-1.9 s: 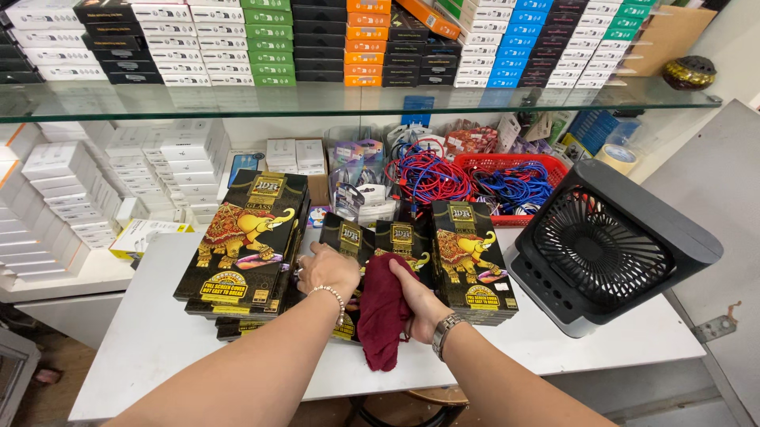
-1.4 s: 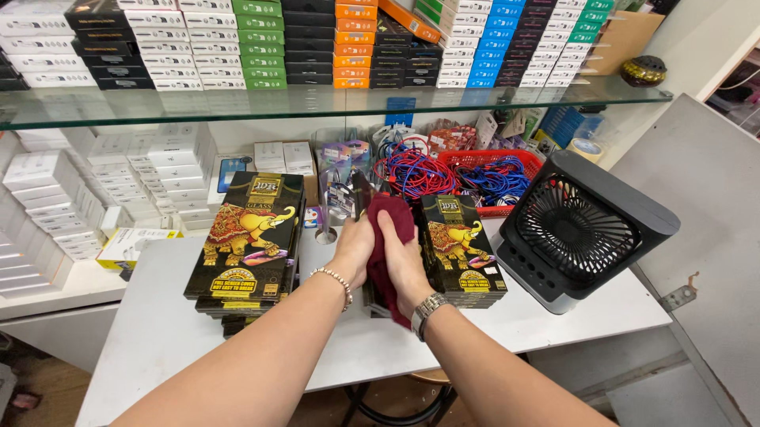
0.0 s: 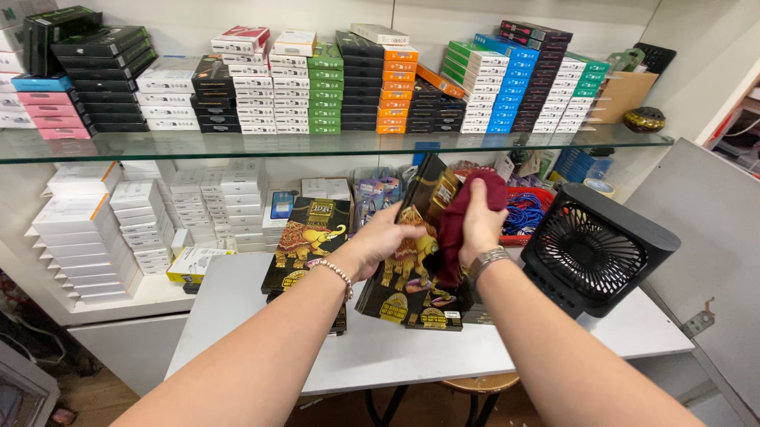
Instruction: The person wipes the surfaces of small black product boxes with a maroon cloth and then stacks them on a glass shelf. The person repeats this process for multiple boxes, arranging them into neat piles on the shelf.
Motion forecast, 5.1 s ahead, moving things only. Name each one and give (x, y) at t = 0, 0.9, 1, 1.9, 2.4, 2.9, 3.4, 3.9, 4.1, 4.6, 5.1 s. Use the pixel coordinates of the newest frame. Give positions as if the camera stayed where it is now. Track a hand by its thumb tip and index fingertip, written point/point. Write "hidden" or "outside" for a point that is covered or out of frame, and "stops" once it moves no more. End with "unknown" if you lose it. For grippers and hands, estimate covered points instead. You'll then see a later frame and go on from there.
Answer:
maroon cloth: (467, 219) (427, 210) (447, 209) (370, 312) stops
bunch of black and gold elephant boxes: (411, 241) (362, 215) (370, 224) (315, 228) (321, 244) (321, 246) (328, 229) (323, 207) (319, 207) (313, 244) (323, 243)
left hand: (425, 230)/(430, 216) (321, 202)/(337, 212) (327, 213)/(343, 219) (299, 198)/(303, 205) (314, 231)/(319, 225) (311, 231)/(315, 255) (323, 228)/(326, 230) (304, 239)/(302, 203) (313, 247)/(304, 209) (312, 234)/(310, 256) (320, 221)/(298, 215)
right hand: (481, 180)/(497, 202) (404, 204)/(442, 188) (433, 195)/(462, 189) (362, 221)/(357, 229) (346, 246)/(352, 241) (334, 243)/(326, 256) (345, 249)/(342, 244) (329, 255)/(343, 225) (325, 250)/(340, 220) (325, 237)/(325, 256) (375, 237)/(382, 254)

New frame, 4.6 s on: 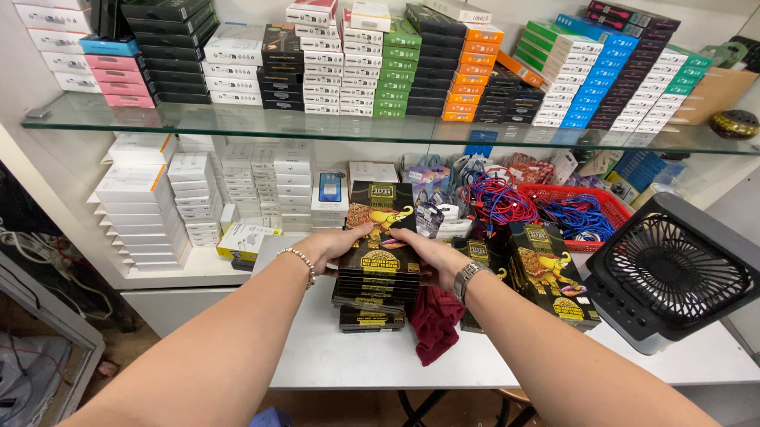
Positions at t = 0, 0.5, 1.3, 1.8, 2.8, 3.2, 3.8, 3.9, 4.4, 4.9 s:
maroon cloth: (436, 320) (436, 320) (457, 264) (482, 251) (560, 257) (576, 266) (584, 262) (599, 258) (606, 179) outside
left hand: (374, 225)/(367, 247) (382, 211)/(358, 202) (454, 264)/(422, 255) (473, 245)/(438, 232) (520, 240)/(489, 225) (527, 241)/(498, 225) (525, 233)/(503, 227) (535, 225)/(507, 217) (532, 156)/(510, 146) outside/(452, 24)
right hand: (392, 230)/(388, 250) (434, 231)/(436, 248) (458, 245)/(447, 248) (484, 229)/(461, 229) (539, 222)/(512, 219) (550, 222)/(521, 217) (547, 213)/(543, 213) (557, 212)/(545, 206) (571, 155)/(598, 150) (461, 23)/(490, 16)

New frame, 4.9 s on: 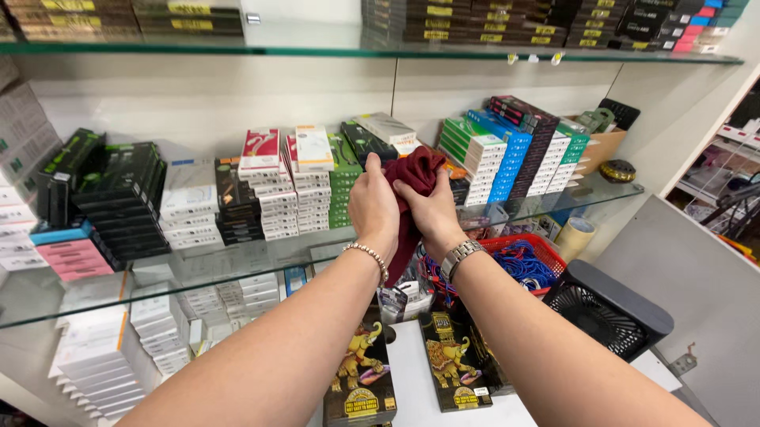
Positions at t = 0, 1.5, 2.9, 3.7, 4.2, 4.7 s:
maroon cloth: (410, 187) (302, 15) (327, 36) (321, 23) (355, 31) (328, 29)
left hand: (371, 153)/(388, 176) outside outside outside outside outside
right hand: (396, 184)/(418, 164) (279, 34)/(283, 20) (285, 25)/(286, 7) (293, 26)/(309, 5) (336, 31)/(358, 13) (293, 32)/(310, 7)

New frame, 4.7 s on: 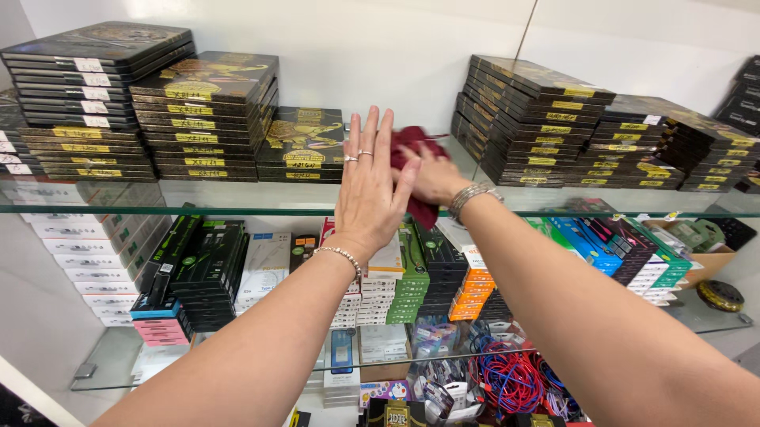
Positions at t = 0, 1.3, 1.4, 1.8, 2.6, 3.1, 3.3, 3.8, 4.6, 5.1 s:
maroon cloth: (417, 164) (456, 203) (392, 216) (437, 240) (447, 319) (440, 341) stops
bunch of black and gold elephant boxes: (395, 414) (395, 414) (395, 414) (395, 414) (395, 414) outside outside outside (427, 414) (521, 336)
left hand: (414, 161)/(383, 110) (331, 243)/(347, 234) (325, 234)/(352, 234) (404, 255)/(416, 252) (407, 329)/(412, 332) (376, 403)/(378, 413) (379, 419)/outside (380, 423)/outside (408, 402)/(415, 418) (509, 309)/(526, 333)
right hand: (386, 174)/(403, 143) (430, 219)/(462, 190) (377, 238)/(405, 201) (418, 282)/(450, 251) (425, 329)/(431, 313) (421, 403)/(419, 414) (413, 423)/outside outside outside (594, 387)/(560, 405)

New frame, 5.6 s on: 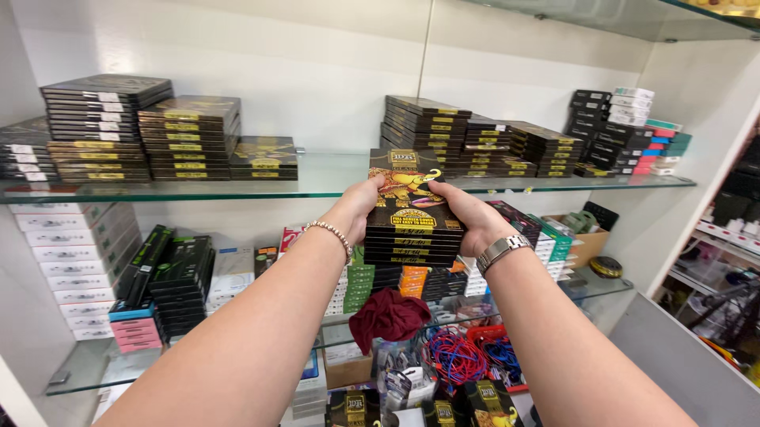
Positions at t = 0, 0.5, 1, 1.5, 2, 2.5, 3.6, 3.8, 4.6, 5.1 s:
bunch of black and gold elephant boxes: (410, 208) (348, 175) (327, 151) (316, 147) (319, 147) (322, 149) hidden hidden hidden hidden
bunch of black and gold elephant boxes: (353, 409) (353, 409) (353, 409) (353, 409) (353, 409) (353, 409) (353, 409) (353, 409) (353, 395) (403, 397)
left hand: (383, 174)/(400, 189) (297, 157)/(312, 172) (292, 165)/(294, 166) (298, 172)/(293, 163) (300, 167)/(279, 149) (319, 171)/(289, 147) (345, 360)/(325, 366) (339, 387)/(317, 403) (343, 408)/(342, 424) (385, 368)/(393, 381)
right hand: (432, 181)/(419, 198) (374, 157)/(366, 164) (350, 135)/(349, 144) (340, 135)/(336, 141) (353, 131)/(349, 149) (355, 144)/(351, 157) (374, 361)/(372, 372) (373, 395)/(383, 402) (370, 410)/(371, 425) (414, 369)/(408, 389)

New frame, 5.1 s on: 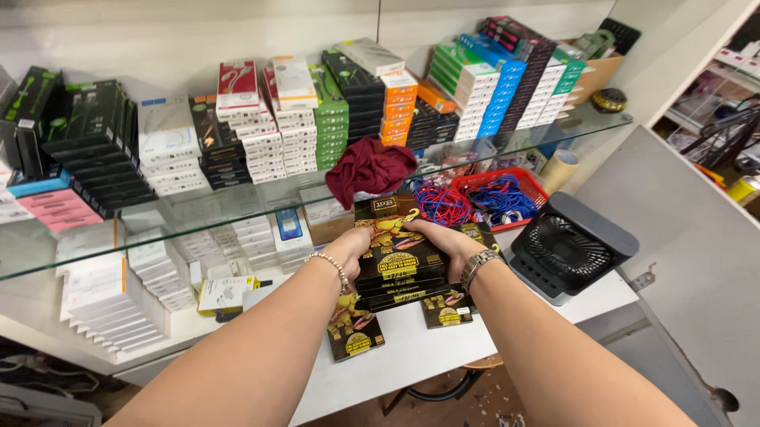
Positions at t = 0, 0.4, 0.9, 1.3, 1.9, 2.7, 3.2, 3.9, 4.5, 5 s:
bunch of black and gold elephant boxes: (398, 249) (456, 162) outside outside outside outside outside outside outside outside
left hand: (371, 227)/(381, 239) (428, 124)/(443, 153) outside/(470, 3) outside outside outside outside outside outside outside
right hand: (404, 223)/(398, 245) (480, 135)/(456, 160) outside/(488, 7) outside outside outside outside outside outside outside

